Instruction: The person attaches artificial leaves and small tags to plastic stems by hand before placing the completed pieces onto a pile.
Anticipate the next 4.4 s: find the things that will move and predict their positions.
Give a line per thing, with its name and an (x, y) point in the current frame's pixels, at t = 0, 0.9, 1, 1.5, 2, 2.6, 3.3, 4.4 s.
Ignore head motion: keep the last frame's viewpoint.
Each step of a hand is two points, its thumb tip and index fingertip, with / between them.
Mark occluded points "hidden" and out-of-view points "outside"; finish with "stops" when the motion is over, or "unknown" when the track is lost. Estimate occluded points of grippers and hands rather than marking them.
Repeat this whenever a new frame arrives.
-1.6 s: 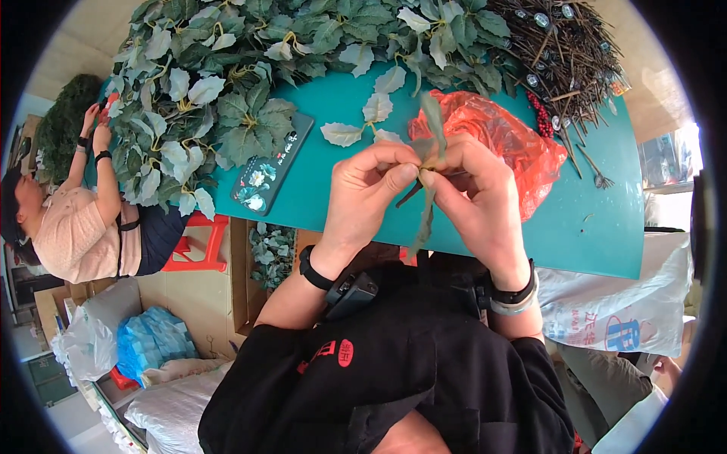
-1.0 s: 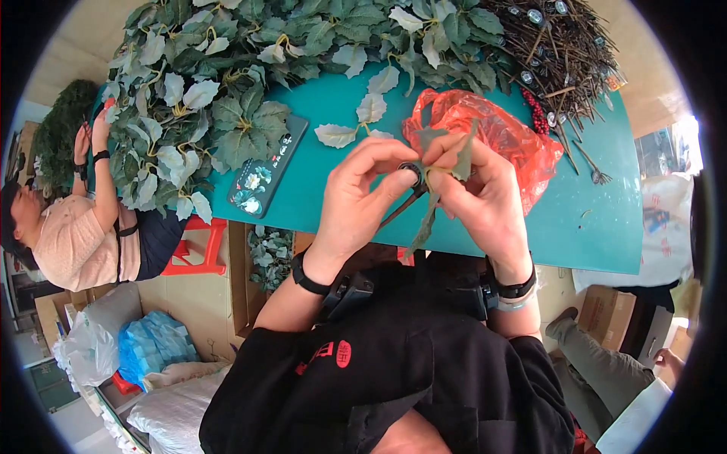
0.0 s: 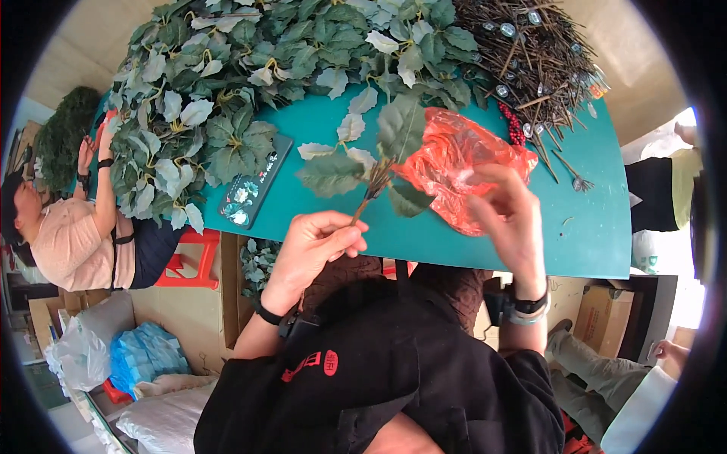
brown plastic stem with tag: (542, 151) (535, 160) (537, 162) (505, 185) (446, 201) (456, 205) (494, 208) (482, 201)
green three-leaf sprig: (342, 143) (342, 143) (342, 143) (342, 143) (342, 143) (342, 143) (349, 145) (356, 174)
left hand: (351, 233)/(357, 232) (255, 299)/(257, 295) (271, 294)/(278, 288) (441, 233)/(455, 226) (444, 223)/(447, 218) (438, 227)/(441, 220) (336, 152)/(340, 144) (340, 178)/(341, 175)
right hand: (470, 199)/(476, 172) (555, 185)/(557, 184) (560, 196)/(562, 196) (519, 237)/(519, 236) (465, 200)/(471, 166) (474, 194)/(471, 189) (491, 188)/(494, 180) (475, 177)/(477, 172)

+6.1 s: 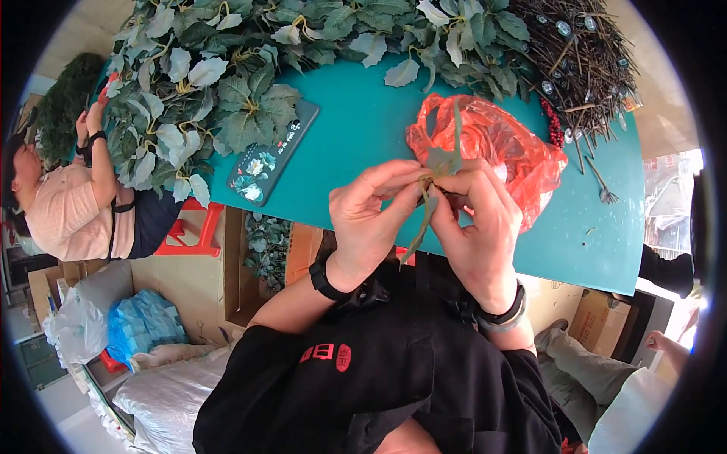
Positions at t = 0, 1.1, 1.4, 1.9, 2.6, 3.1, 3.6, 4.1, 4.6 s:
brown plastic stem with tag: (437, 191) (432, 198) (427, 204) (437, 195) (401, 144) hidden hidden hidden hidden
green three-leaf sprig: (435, 176) (425, 194) (427, 192) (469, 178) (413, 117) (133, 248) (202, 259) hidden hidden
brown plastic stem with tag: (602, 185) (602, 185) (602, 185) (602, 185) (594, 182) (589, 181) (630, 187) (575, 193) (463, 154)
left hand: (419, 189)/(413, 164) (413, 198)/(417, 185) (415, 192)/(420, 182) (419, 189)/(423, 175) (387, 181)/(398, 184) (149, 256)/(152, 245) (198, 276)/(203, 276) (305, 201)/(310, 183) (471, 172)/(481, 168)
right hand: (436, 194)/(443, 184) (432, 202)/(437, 197) (435, 203)/(441, 193) (457, 181)/(468, 179) (603, 175)/(611, 164) (597, 189)/(601, 181) (641, 180)/(634, 181) (597, 210)/(598, 203) (476, 238)/(510, 196)

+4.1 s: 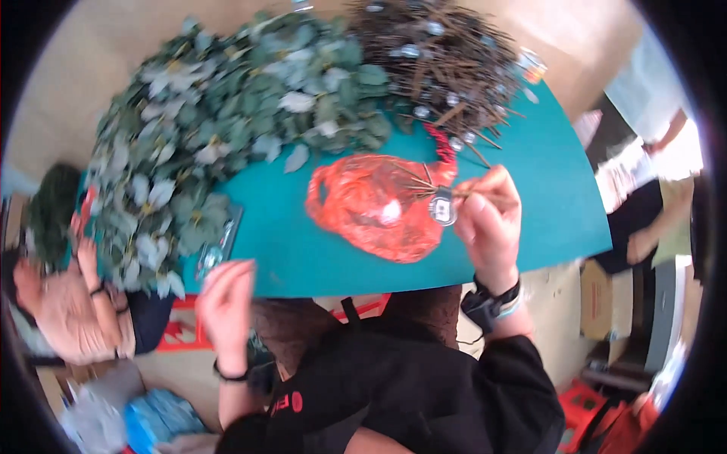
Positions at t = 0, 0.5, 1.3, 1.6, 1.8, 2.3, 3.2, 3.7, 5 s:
brown plastic stem with tag: (445, 195) (306, 214) (338, 226) (337, 225) (336, 227) (337, 237) (427, 234) (418, 229) (338, 291)
green three-leaf sprig: (318, 104) (318, 104) (318, 104) (318, 104) (318, 104) (318, 104) (335, 113) (277, 100) (281, 221)
left hand: (243, 278)/(243, 263) (338, 221)/(350, 214) (348, 238)/(351, 233) (351, 236)/(353, 234) (350, 236)/(350, 232) (353, 242)/(353, 243) (320, 96)/(325, 92) (263, 95)/(269, 90) (264, 236)/(265, 216)
right hand: (468, 200)/(473, 192) (369, 271)/(377, 227) (369, 223)/(365, 214) (365, 225)/(363, 219) (358, 232)/(357, 222) (365, 236)/(365, 231) (421, 210)/(420, 203) (413, 206)/(412, 200) (374, 276)/(367, 269)

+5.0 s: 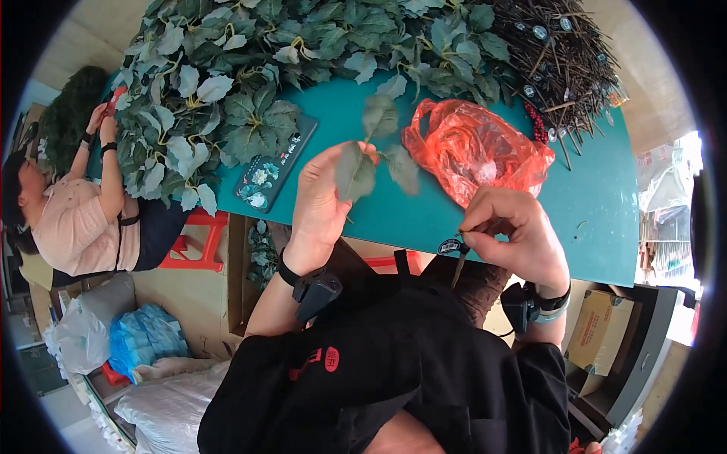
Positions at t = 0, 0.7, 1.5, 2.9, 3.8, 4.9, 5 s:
brown plastic stem with tag: (462, 252) (414, 238) (379, 195) (386, 196) (384, 192) (389, 193) (390, 194)
green three-leaf sprig: (375, 150) (384, 158) (371, 179) (385, 182) (384, 179) (379, 188) (382, 189)
left hand: (352, 162)/(357, 139) (370, 174)/(364, 151) (359, 188)/(343, 169) (377, 197)/(377, 185) (374, 192)/(375, 180) (379, 191)/(383, 183) (381, 194)/(385, 186)
right hand: (473, 240)/(471, 230) (421, 230)/(418, 222) (389, 199)/(390, 191) (400, 197)/(397, 190) (403, 204)/(390, 191) (394, 195)/(393, 191) (395, 196)/(395, 191)

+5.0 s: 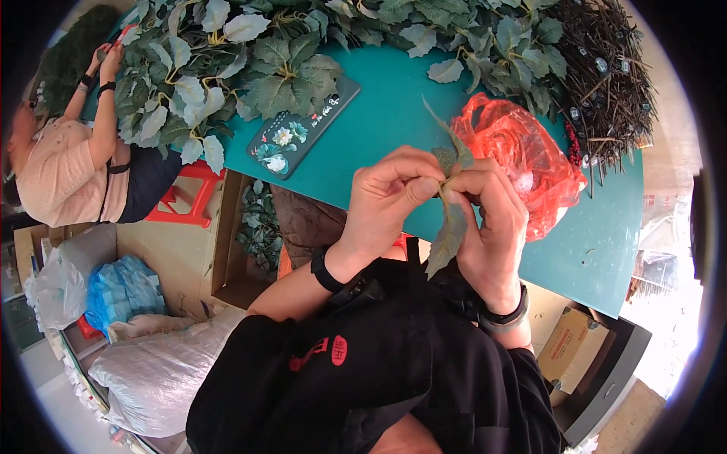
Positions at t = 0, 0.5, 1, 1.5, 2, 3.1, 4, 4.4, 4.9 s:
brown plastic stem with tag: (444, 187) (438, 183) (452, 187) (445, 184) (432, 168) (423, 176) hidden hidden hidden
green three-leaf sprig: (449, 184) (452, 173) (470, 173) (464, 162) (410, 131) (422, 105) hidden hidden hidden
brown plastic stem with tag: (591, 175) (591, 175) (591, 175) (591, 175) (591, 175) (591, 175) (605, 181) (624, 198) (499, 185)
left hand: (433, 184)/(438, 176) (426, 173)/(432, 164) (442, 191)/(445, 181) (434, 166)/(438, 158) (395, 138)/(405, 123) (424, 168)/(430, 177) (255, 254)/(259, 250) (351, 254)/(358, 251) (512, 222)/(519, 213)
right hand: (449, 190)/(453, 186) (447, 185)/(451, 183) (458, 199)/(464, 194) (474, 193)/(479, 176) (461, 213)/(461, 209) (495, 227)/(499, 216) (617, 215)/(615, 223) (625, 244)/(614, 255) (512, 234)/(499, 228)

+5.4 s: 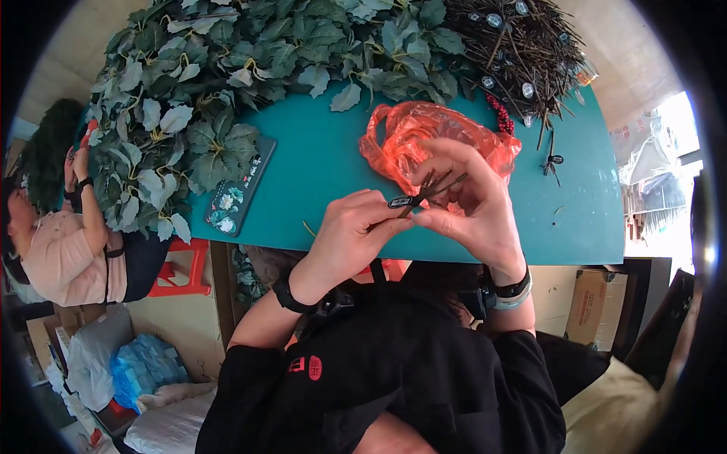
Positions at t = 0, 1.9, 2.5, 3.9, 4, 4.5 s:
brown plastic stem with tag: (418, 199) (482, 191) (497, 185) (376, 208) (376, 208) (372, 215)
green three-leaf sprig: hidden (406, 55) (355, 162) (358, 200) (359, 200) (348, 209)
left hand: (401, 226)/(404, 211) (386, 53)/(381, 49) (334, 167)/(353, 162) (345, 209)/(348, 197) (348, 206)/(352, 193) (346, 209)/(350, 200)
right hand: (417, 208)/(425, 148) (472, 170)/(475, 163) (490, 168)/(494, 165) (384, 210)/(384, 203) (387, 211)/(385, 206) (379, 215)/(378, 208)

